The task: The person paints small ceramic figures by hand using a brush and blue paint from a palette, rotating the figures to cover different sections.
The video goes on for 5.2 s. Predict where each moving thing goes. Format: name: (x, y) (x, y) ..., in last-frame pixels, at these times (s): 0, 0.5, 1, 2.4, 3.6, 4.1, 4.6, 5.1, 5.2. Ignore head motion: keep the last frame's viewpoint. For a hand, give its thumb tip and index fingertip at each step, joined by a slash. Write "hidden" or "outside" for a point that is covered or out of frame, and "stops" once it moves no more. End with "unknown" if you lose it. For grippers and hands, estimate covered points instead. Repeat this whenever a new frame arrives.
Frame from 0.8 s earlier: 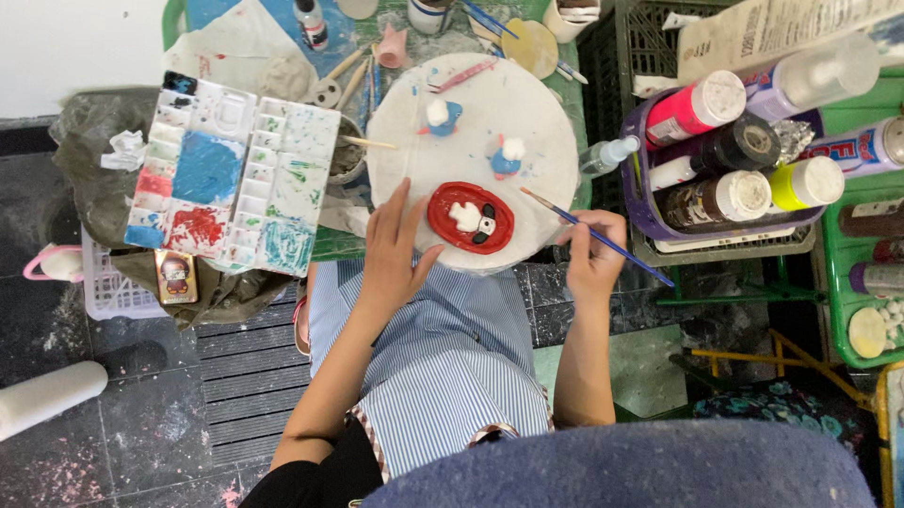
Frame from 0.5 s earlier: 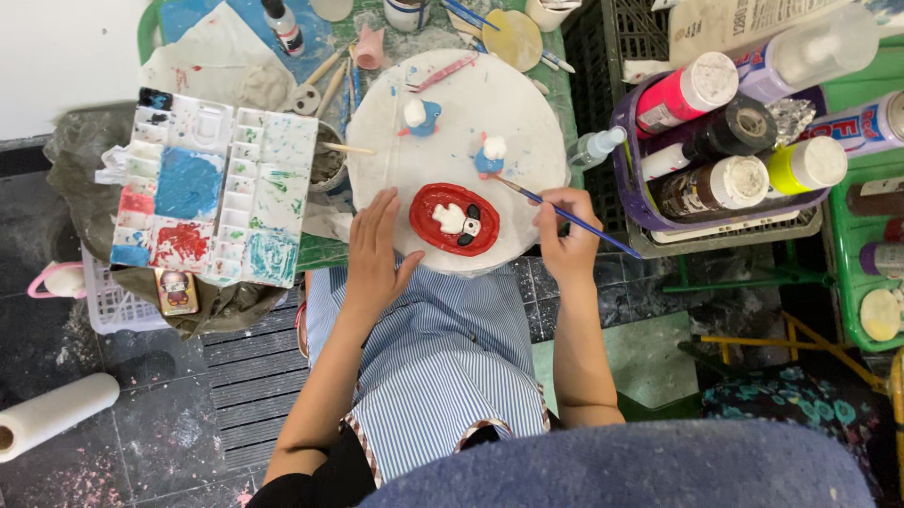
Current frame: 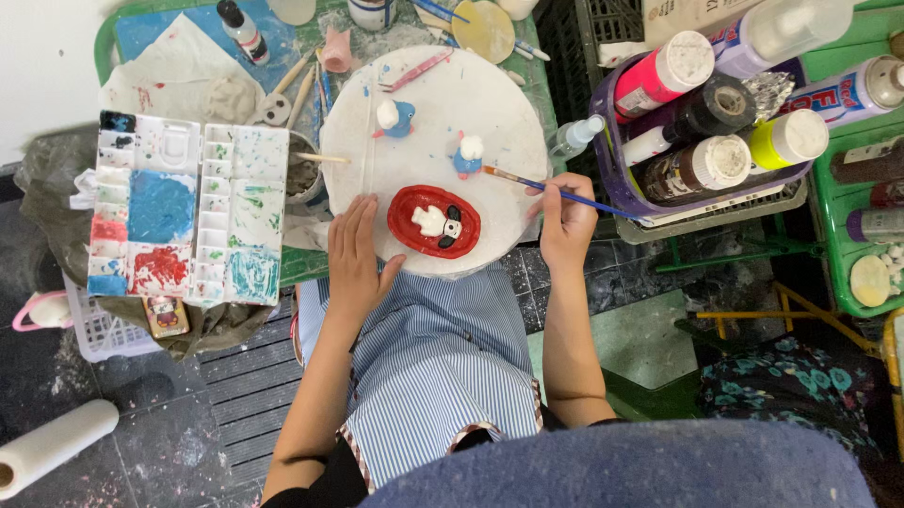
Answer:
blue-handled paintbrush: (559, 193) (562, 190) (563, 206) (550, 198) (557, 170) (569, 178) (555, 173) (543, 194) (550, 196)
right hand: (549, 187)/(551, 184) (556, 181)/(554, 179) (546, 194)/(544, 189) (533, 187)/(531, 185) (537, 168)/(538, 162) (546, 170)/(545, 167) (523, 166)/(530, 168) (514, 178)/(518, 179) (522, 181)/(522, 182)

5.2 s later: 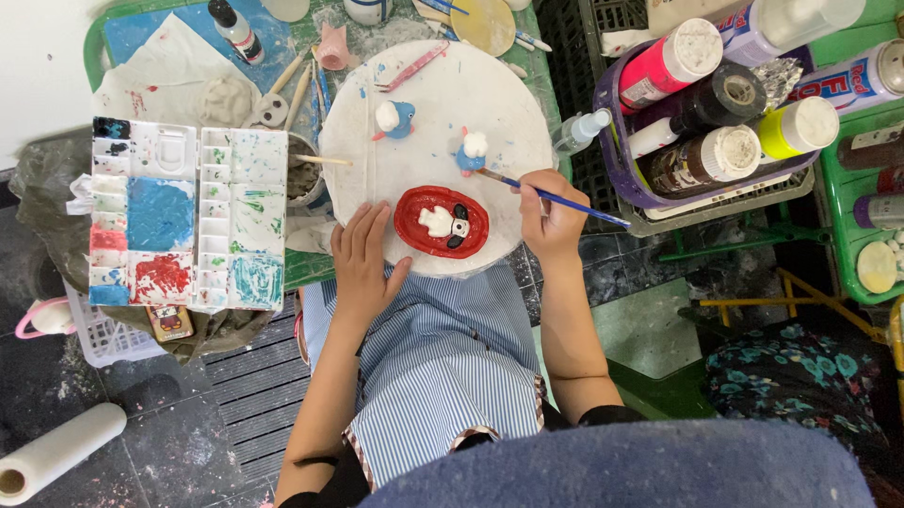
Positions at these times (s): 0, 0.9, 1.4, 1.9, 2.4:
right hand: (523, 181)/(524, 182) (521, 192)/(519, 189) (525, 191)/(521, 192) (529, 183)/(525, 184) (544, 175)/(537, 176)

